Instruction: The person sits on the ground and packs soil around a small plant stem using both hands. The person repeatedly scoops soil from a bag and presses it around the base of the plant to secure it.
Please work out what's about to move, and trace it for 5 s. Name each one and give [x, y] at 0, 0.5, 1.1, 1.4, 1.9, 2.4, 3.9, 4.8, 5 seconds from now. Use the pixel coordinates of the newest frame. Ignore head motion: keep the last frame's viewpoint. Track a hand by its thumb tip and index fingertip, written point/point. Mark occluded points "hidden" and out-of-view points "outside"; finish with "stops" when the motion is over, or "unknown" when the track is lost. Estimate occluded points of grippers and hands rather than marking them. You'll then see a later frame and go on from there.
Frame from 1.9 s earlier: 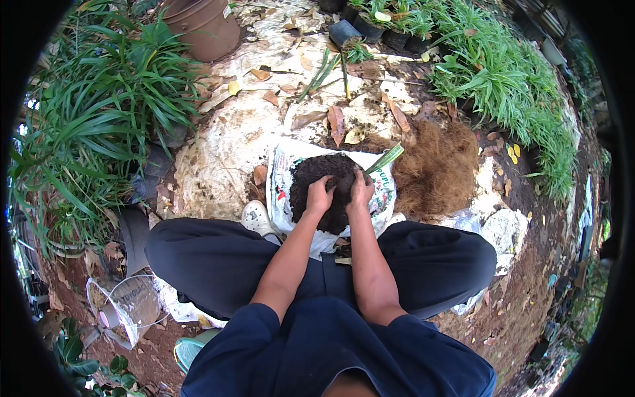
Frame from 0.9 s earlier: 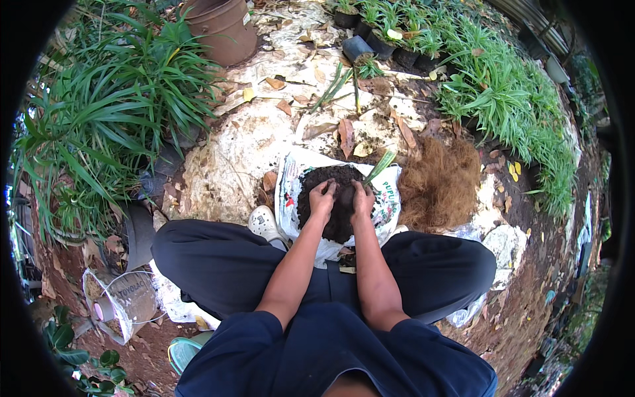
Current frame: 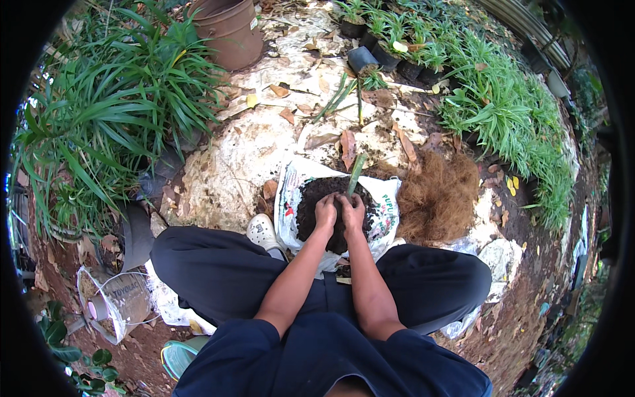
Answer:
left hand: [333, 194]/[340, 192] [335, 196]/[337, 191] [337, 195]/[338, 198] [332, 193]/[336, 198] [339, 224]/[341, 206] [331, 199]/[333, 200] [334, 206]/[332, 189] [337, 205]/[335, 200] [331, 199]/[332, 198]
right hand: [342, 195]/[346, 195] [346, 192]/[348, 197] [348, 192]/[347, 193] [350, 190]/[348, 195] [364, 193]/[360, 195] [345, 197]/[346, 199] [351, 194]/[358, 198] [350, 198]/[355, 201] [344, 195]/[349, 196]

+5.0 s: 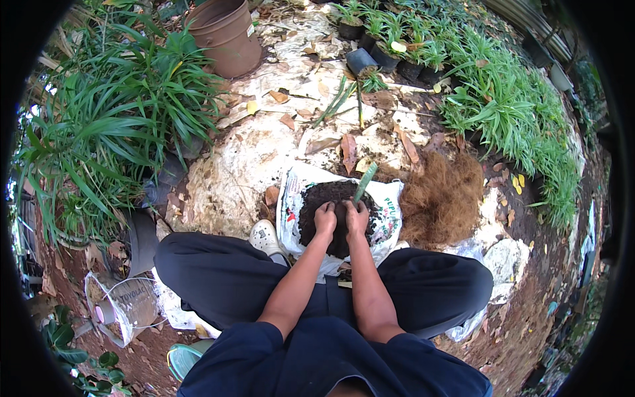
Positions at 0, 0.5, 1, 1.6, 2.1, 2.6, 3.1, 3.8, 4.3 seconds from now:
left hand: [333, 203]/[334, 203] [335, 207]/[340, 200] [335, 201]/[334, 194] [338, 220]/[337, 213] [328, 200]/[337, 202] [336, 200]/[340, 202] [336, 203]/[339, 198] [343, 224]/[347, 205] [336, 209]/[335, 205]
right hand: [345, 200]/[351, 200] [346, 202]/[349, 201] [355, 194]/[358, 201] [357, 195]/[360, 201] [339, 204]/[343, 203] [346, 200]/[351, 201] [347, 198]/[352, 200] [358, 198]/[365, 199] [351, 201]/[356, 202]

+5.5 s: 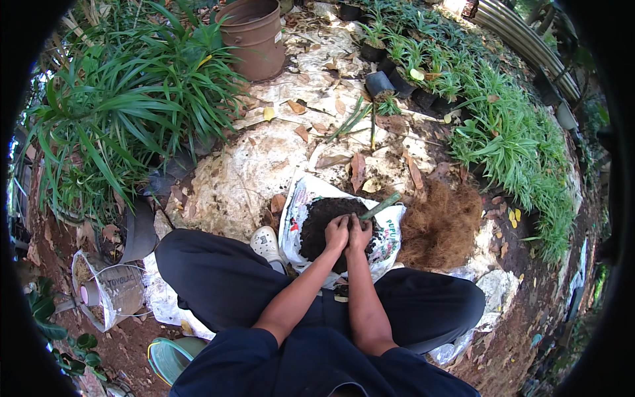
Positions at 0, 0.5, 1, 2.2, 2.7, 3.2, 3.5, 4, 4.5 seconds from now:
left hand: [344, 216]/[347, 215] [335, 223]/[336, 212] [342, 239]/[340, 229] [340, 213]/[343, 216] [340, 216]/[340, 218] [342, 217]/[342, 214] [348, 221]/[349, 214] [340, 239]/[344, 222] [337, 223]/[338, 220]

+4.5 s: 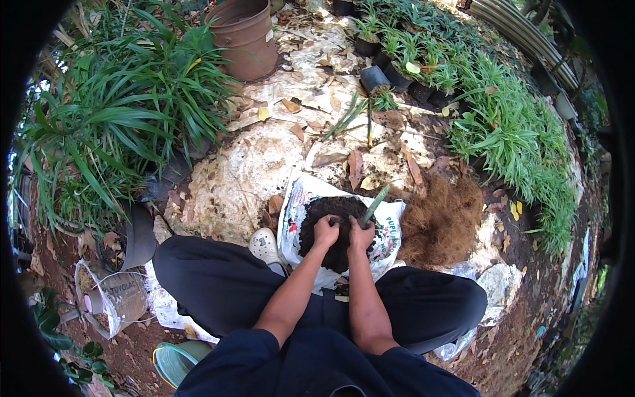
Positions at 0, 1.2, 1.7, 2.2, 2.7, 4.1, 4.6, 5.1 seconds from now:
left hand: [336, 222]/[337, 219] [338, 214]/[339, 212] [343, 246]/[347, 219] [337, 231]/[337, 224] [336, 217]/[341, 218] [337, 216]/[343, 215] [336, 225]/[337, 213] [337, 253]/[334, 226]
right hand: [351, 217]/[363, 222] [350, 219]/[359, 219] [363, 217]/[370, 220] [360, 217]/[365, 219] [342, 220]/[349, 221] [343, 217]/[354, 219] [353, 218]/[370, 223] [357, 215]/[372, 221]

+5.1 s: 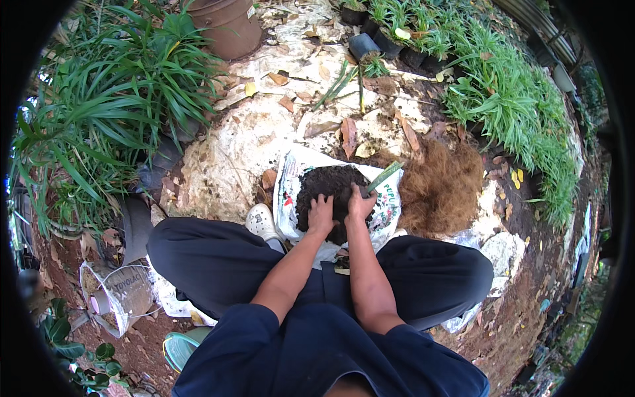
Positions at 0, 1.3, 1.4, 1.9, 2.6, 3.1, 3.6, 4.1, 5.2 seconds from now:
left hand: [336, 225]/[330, 197] [335, 186]/[332, 187] [334, 186]/[333, 186] [330, 184]/[332, 193] [340, 183]/[346, 188] [341, 200]/[329, 180] [336, 208]/[337, 194] [336, 195]/[334, 195] [336, 185]/[339, 184]
right hand: [353, 184]/[370, 189] [344, 188]/[349, 189] [343, 188]/[349, 189] [342, 188]/[344, 188] [347, 183]/[354, 188] [358, 183]/[368, 190] [352, 185]/[364, 191] [349, 188]/[356, 189] [343, 185]/[352, 186]

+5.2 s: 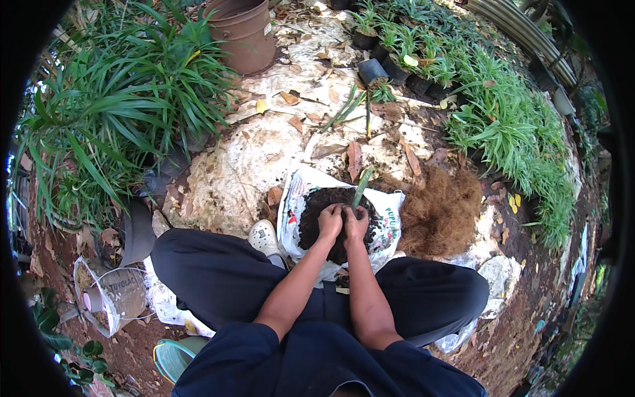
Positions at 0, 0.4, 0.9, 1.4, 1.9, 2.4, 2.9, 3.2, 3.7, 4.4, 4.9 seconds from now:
left hand: [339, 206]/[342, 205] [342, 206]/[344, 204] [344, 203]/[346, 202] [341, 220]/[345, 205] [342, 223]/[342, 219] [340, 212]/[333, 211] [343, 211]/[336, 208] [341, 207]/[335, 208] [339, 206]/[335, 204] [352, 211]/[348, 200] [340, 204]/[346, 202]
right hand: [347, 207]/[355, 208] [349, 205]/[354, 207] [349, 204]/[352, 206] [365, 205]/[366, 209] [362, 205]/[366, 209] [360, 205]/[362, 209] [359, 206]/[363, 211] [361, 206]/[365, 211] [362, 203]/[363, 208] [371, 203]/[359, 203] [350, 206]/[347, 202]

